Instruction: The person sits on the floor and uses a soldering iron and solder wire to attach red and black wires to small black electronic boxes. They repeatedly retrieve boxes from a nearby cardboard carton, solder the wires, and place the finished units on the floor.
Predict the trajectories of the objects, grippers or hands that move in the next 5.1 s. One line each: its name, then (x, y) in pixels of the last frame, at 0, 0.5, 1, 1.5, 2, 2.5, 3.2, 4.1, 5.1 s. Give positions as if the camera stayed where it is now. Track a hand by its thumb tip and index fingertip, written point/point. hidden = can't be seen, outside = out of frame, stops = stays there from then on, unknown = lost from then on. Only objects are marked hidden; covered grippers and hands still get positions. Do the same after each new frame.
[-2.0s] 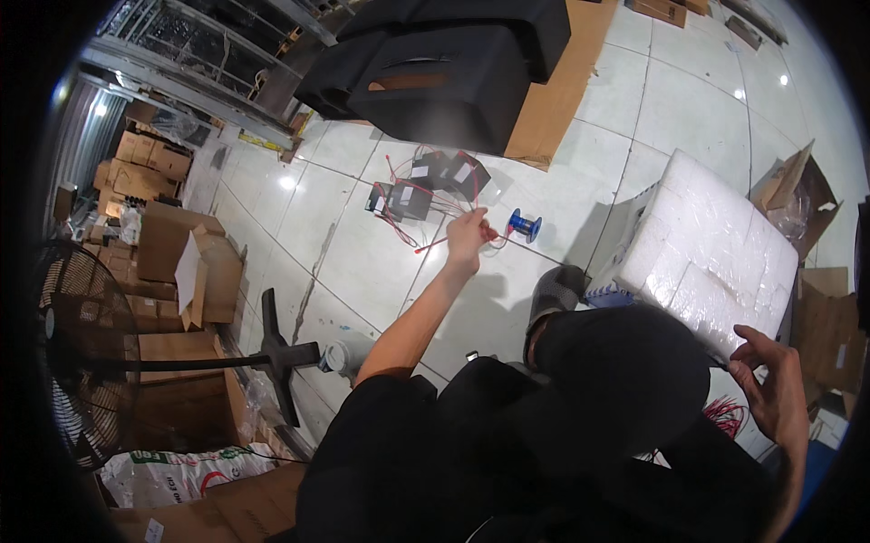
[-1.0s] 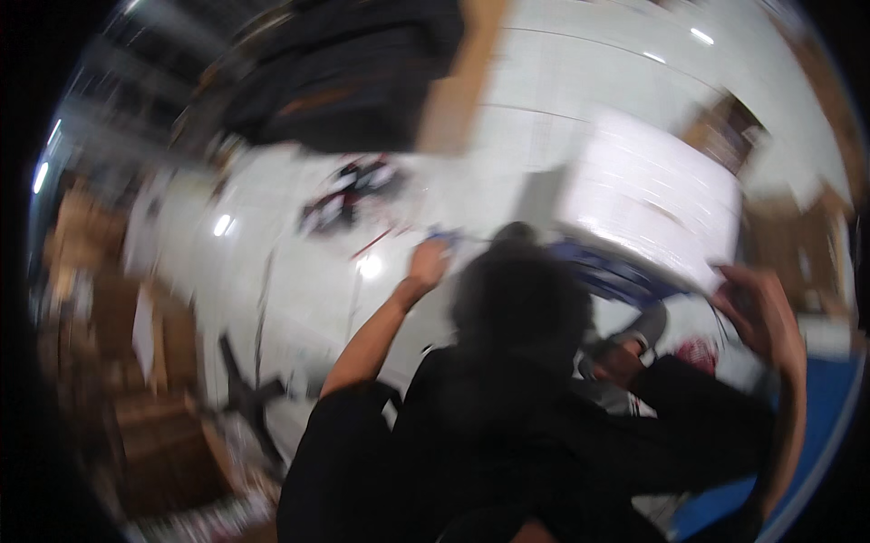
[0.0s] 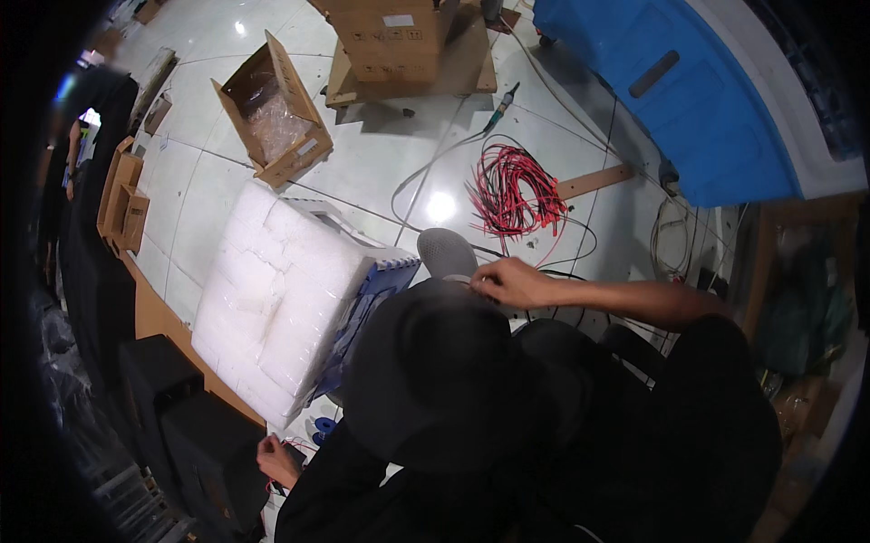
left hand: (269, 435)/(268, 437) (175, 355)/(172, 351) (269, 315)/(231, 289) stops
right hand: (477, 283)/(477, 285) (497, 274)/(499, 276) (443, 66)/(451, 70) (379, 50)/(391, 33) outside outside outside outside outside

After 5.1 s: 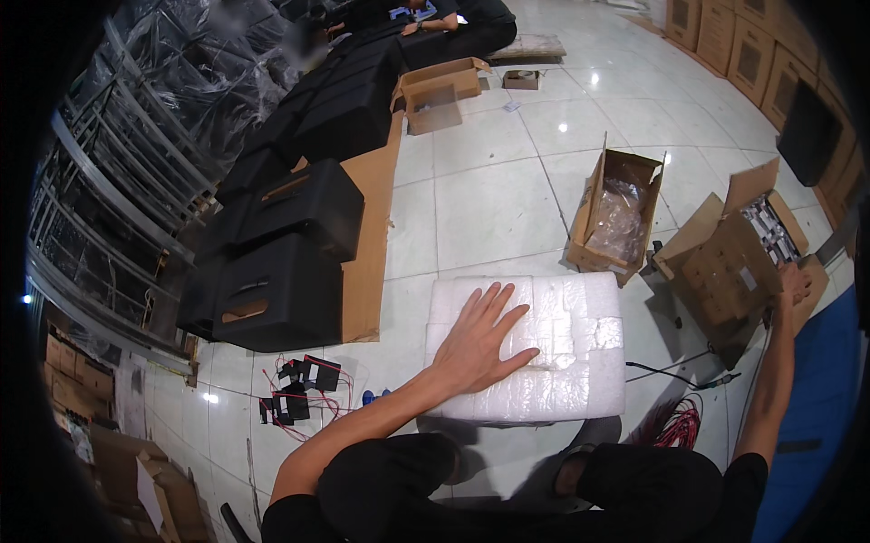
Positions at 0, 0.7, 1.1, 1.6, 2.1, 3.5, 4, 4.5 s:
black battery box with white label and red terminal: hidden hidden hidden (783, 252) (813, 208) (539, 366) (544, 348) (540, 351)
left hand: (530, 354)/(523, 306) (520, 352)/(516, 306) (526, 352)/(517, 306) (534, 351)/(524, 305) (538, 346)/(526, 299) (522, 396)/(538, 321) (520, 393)/(530, 320) (517, 389)/(523, 319)
right hand: (789, 263)/(792, 271) (772, 269)/(779, 275) (763, 265)/(781, 244) (767, 265)/(771, 254) (812, 216)/(828, 196) (513, 364)/(495, 351) (555, 287)/(544, 276) (573, 361)/(588, 351)

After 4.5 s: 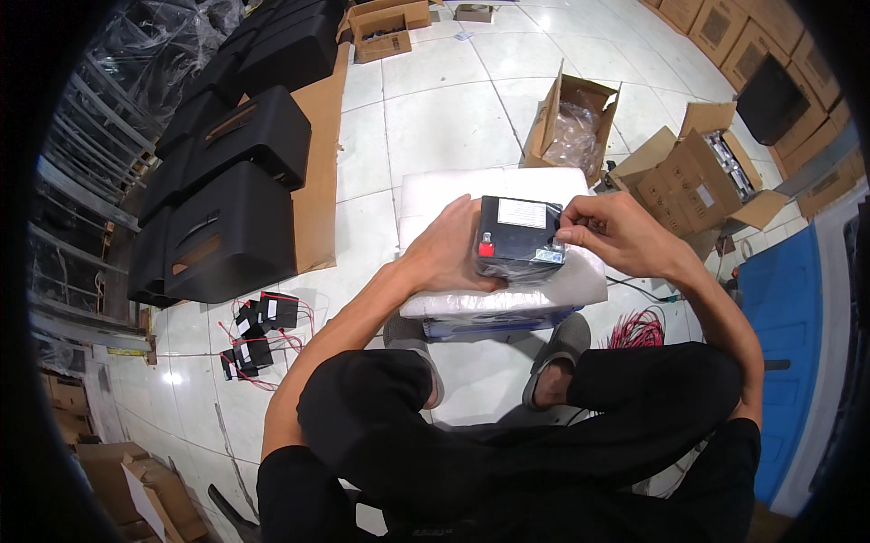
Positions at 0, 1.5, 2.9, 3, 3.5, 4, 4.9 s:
right hand: (560, 238)/(569, 234) (785, 52)/(775, 48) (545, 271)/(539, 196) (553, 274)/(550, 197) (558, 282)/(567, 209) (561, 279)/(572, 236) (565, 196)/(567, 200)

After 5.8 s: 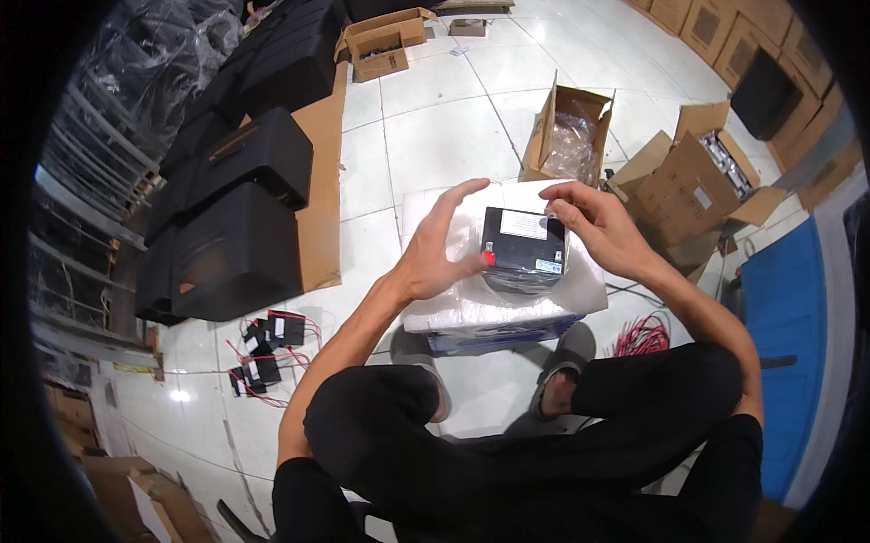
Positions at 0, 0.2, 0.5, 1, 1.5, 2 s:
left hand: (499, 267)/(488, 193) (511, 235)/(516, 212) (526, 242)/(533, 218) (522, 241)/(531, 221) (515, 287)/(492, 187) (510, 297)/(495, 226)
right hand: (554, 209)/(548, 202) (546, 213)/(543, 216) (546, 206)/(545, 211) (555, 204)/(555, 215) (560, 254)/(547, 216) (539, 224)/(542, 229)

